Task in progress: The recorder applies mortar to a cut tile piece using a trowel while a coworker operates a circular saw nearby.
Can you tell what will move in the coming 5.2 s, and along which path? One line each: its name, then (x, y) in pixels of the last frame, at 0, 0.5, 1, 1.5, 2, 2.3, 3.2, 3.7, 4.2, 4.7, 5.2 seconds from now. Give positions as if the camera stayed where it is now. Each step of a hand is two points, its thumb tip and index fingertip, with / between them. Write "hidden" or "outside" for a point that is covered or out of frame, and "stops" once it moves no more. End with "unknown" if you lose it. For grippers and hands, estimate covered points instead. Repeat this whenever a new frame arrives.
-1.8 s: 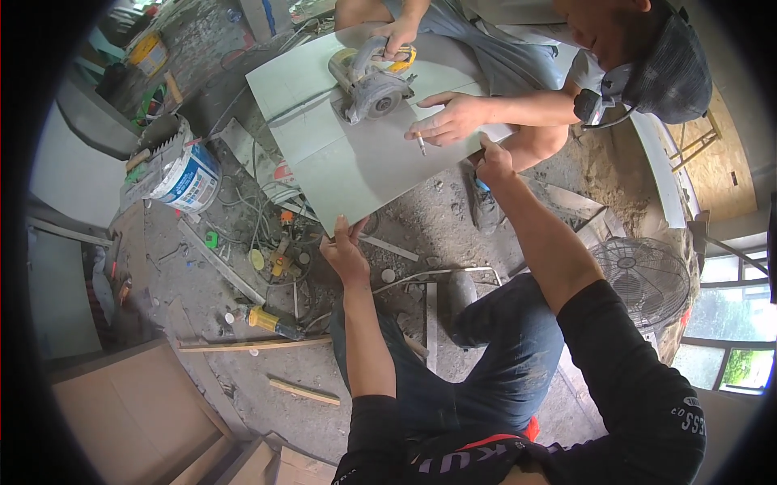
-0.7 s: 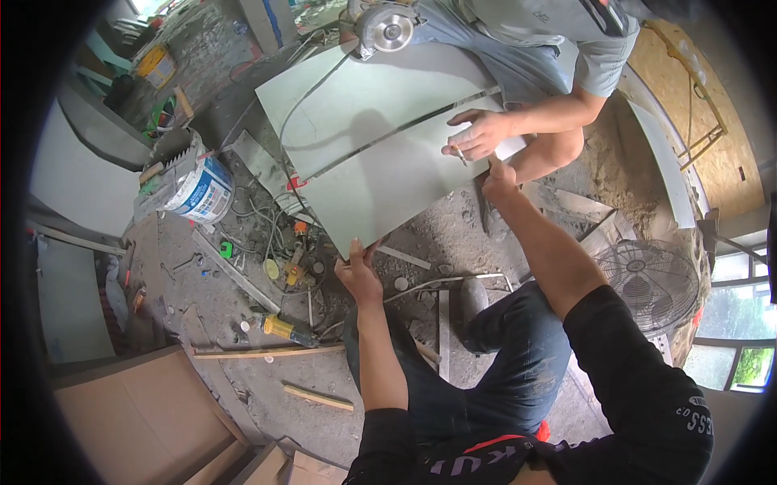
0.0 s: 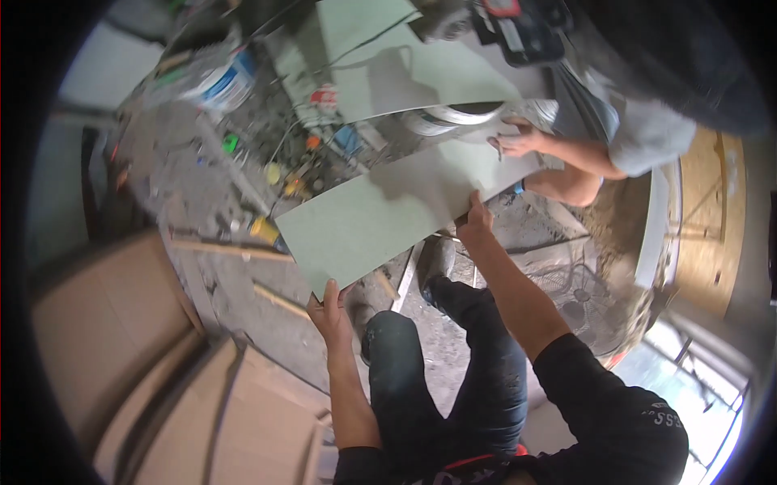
cut pale rectangular tile strip: (395, 206) (372, 332) (371, 416) (278, 454) (187, 400) (172, 373) (155, 360) (167, 370) stops
flat trowel with wooden handle: hidden hidden hidden hidden hidden hidden (282, 299) (282, 299) (358, 261) (190, 374) hidden
left hand: (331, 280)/(333, 268) (316, 475)/(324, 463) outside outside outside (167, 457)/(151, 447) (135, 413)/(143, 408) (165, 424)/(163, 419) (284, 430)/(279, 425) (252, 437)/(251, 429) (142, 405)/(147, 401)
right hand: (480, 190)/(470, 191) (438, 304)/(428, 297) (380, 448)/(389, 437) outside (145, 471)/(155, 460) (144, 429)/(148, 419) (218, 416)/(222, 408) (342, 350)/(349, 350) (395, 276)/(401, 262) (241, 385)/(264, 384) unknown

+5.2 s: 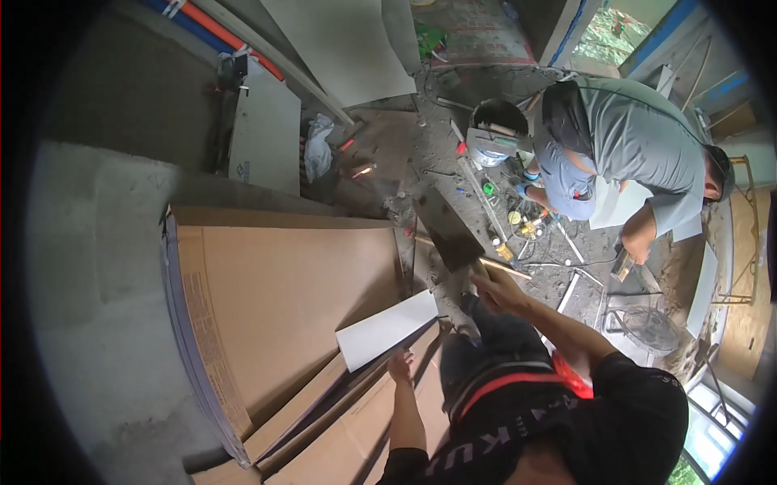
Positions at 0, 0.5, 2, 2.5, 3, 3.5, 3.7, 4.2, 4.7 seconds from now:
flat trowel with wooden handle: (453, 238) (421, 73) outside outside outside (427, 28) (437, 22) (491, 41) (480, 45)
left hand: (401, 345)/(403, 344) (394, 96)/(397, 100) outside outside outside (422, 16)/(430, 21) (436, 9)/(444, 14) (380, 82)/(377, 88) (385, 58)/(382, 62)
right hand: (474, 275)/(477, 283) (432, 110)/(436, 122) outside outside outside/(424, 2) (430, 44)/(434, 54) (444, 37)/(450, 49) (493, 68)/(504, 76) (472, 80)/(483, 88)

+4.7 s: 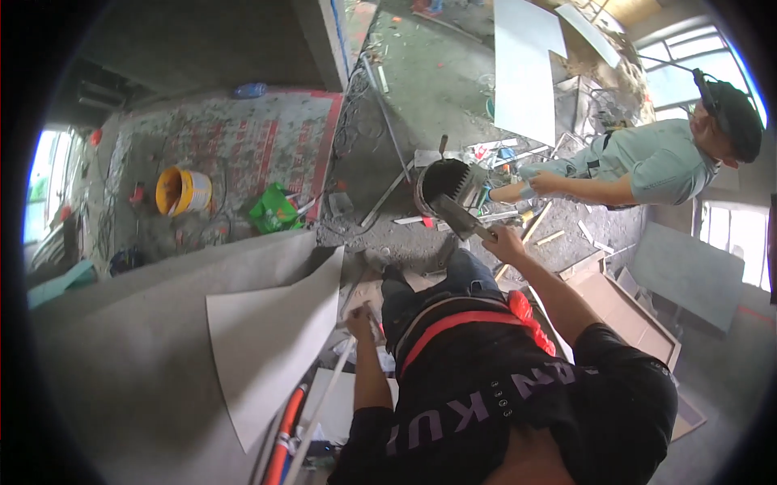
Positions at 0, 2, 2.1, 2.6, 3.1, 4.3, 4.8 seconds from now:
flat trowel with wooden handle: (459, 218) (443, 203) (440, 203) (444, 182) (451, 151) (358, 145) (339, 155)
small dark tile piece: hidden (334, 307) (340, 304) (354, 299) hidden hidden hidden
left hand: (369, 302)/(371, 305) (332, 296)/(333, 298) (338, 293)/(339, 295) (352, 289)/(352, 290) (358, 289)/(361, 293) (340, 287)/(343, 289) (319, 268)/(322, 269)
right hand: (493, 245)/(499, 236) (433, 216)/(433, 216) (430, 214)/(433, 214) (449, 136)/(455, 130) (504, 165)/(504, 160) (371, 227)/(384, 242) (351, 242)/(361, 249)

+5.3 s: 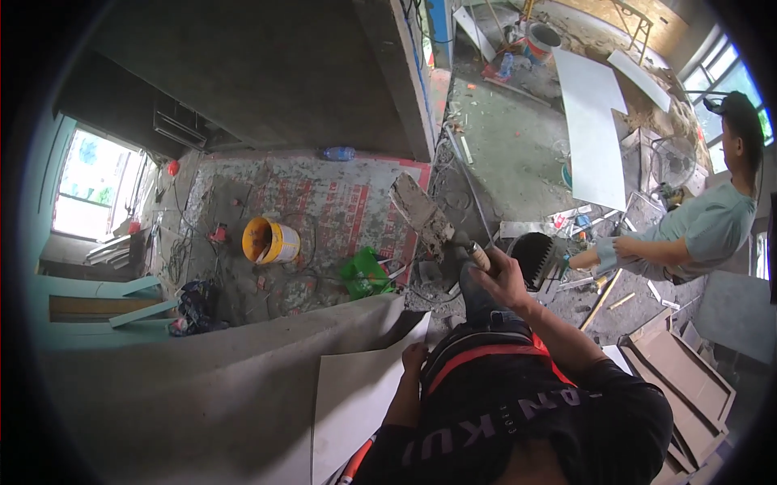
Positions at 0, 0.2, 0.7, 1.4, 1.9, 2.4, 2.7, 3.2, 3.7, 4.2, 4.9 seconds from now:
flat trowel with wooden handle: (427, 217) (407, 190) (381, 115) (370, 69) (358, 62) (368, 57) (376, 51) (376, 48) (366, 56) (340, 74) (240, 75)
small dark tile piece: hidden hidden hidden (357, 54) (352, 40) (370, 32) (380, 24) (381, 19) (366, 36) hidden hidden
left hand: (421, 342)/(424, 346) (413, 323)/(418, 328) (350, 133)/(349, 135) (370, 48)/(350, 46) (366, 36)/(339, 31) (380, 29)/(353, 20) (391, 23)/(365, 13) (387, 18)/(366, 7) (375, 33)/(351, 25) (279, 94)/(281, 99) (295, 198)/(300, 203)
right hand: (472, 272)/(481, 264) (459, 229)/(466, 223) (435, 123)/(431, 148) (412, 84)/(407, 109) (398, 79)/(393, 102) (410, 74)/(405, 100) (419, 69)/(415, 95) (421, 65)/(418, 90) (411, 70)/(408, 96) (371, 78)/(374, 86) (262, 71)/(264, 88)

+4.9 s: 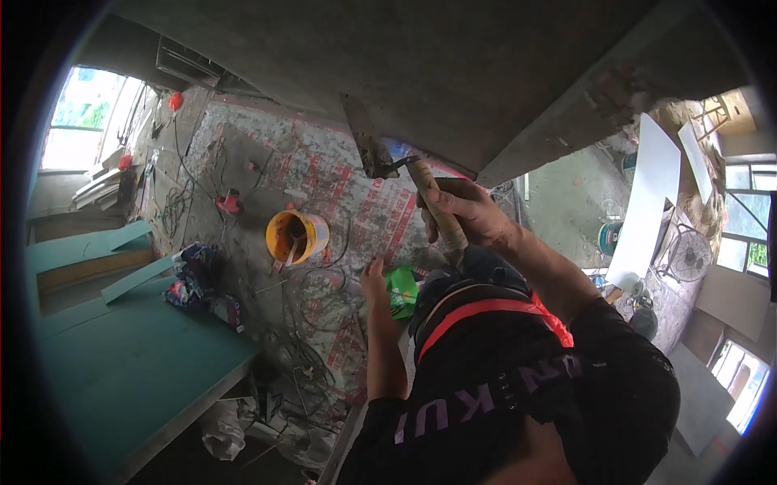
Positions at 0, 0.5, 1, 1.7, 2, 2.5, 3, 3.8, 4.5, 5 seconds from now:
flat trowel with wooden handle: (379, 148) (291, 93) (259, 119) (192, 134) (159, 172) (154, 232) (157, 288) (172, 349) (192, 358) (218, 412)
left hand: (382, 259)/(384, 259) (370, 276)/(377, 282) (373, 261)/(378, 264) (233, 224)/(231, 230) (281, 207)/(291, 208) (244, 225)/(252, 222) (225, 280)/(231, 279) (232, 319)/(237, 315) (249, 393)/(255, 390) (270, 397)/(273, 391)
right hand: (442, 190)/(428, 204) (346, 153)/(351, 144) (279, 127)/(293, 128) (201, 129)/(207, 126) (167, 161)/(170, 154) (157, 220)/(159, 214) (156, 274)/(156, 267) (166, 332)/(165, 327) (186, 349)/(183, 341) (209, 401)/(209, 394)

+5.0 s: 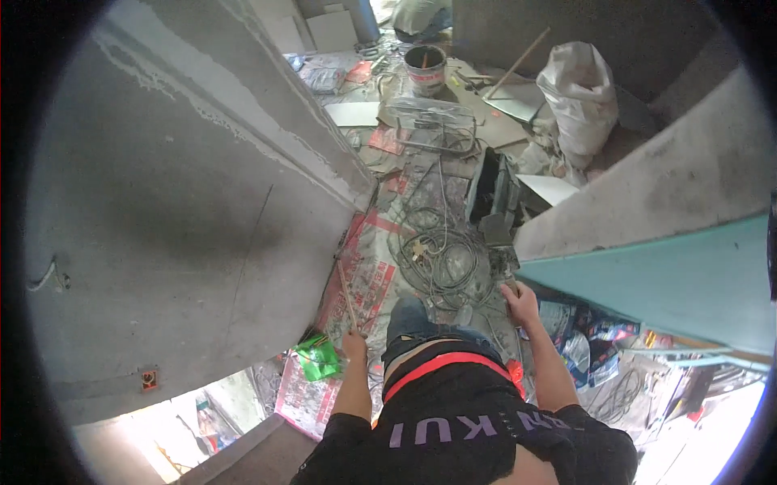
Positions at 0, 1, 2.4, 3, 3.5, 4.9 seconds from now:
flat trowel with wooden handle: (499, 246) (468, 207) (439, 56) (441, 64) (483, 111) (438, 93)
left hand: (360, 327)/(361, 330) (216, 77)/(192, 91) (247, 11)/(220, 15) (246, 8)/(221, 12) (252, 11)/(226, 15) (239, 62)/(221, 67)
right hand: (504, 287)/(510, 291) (461, 223)/(464, 239) (440, 68)/(447, 75) (445, 72)/(455, 81) (485, 113)/(491, 122) (434, 92)/(441, 101)

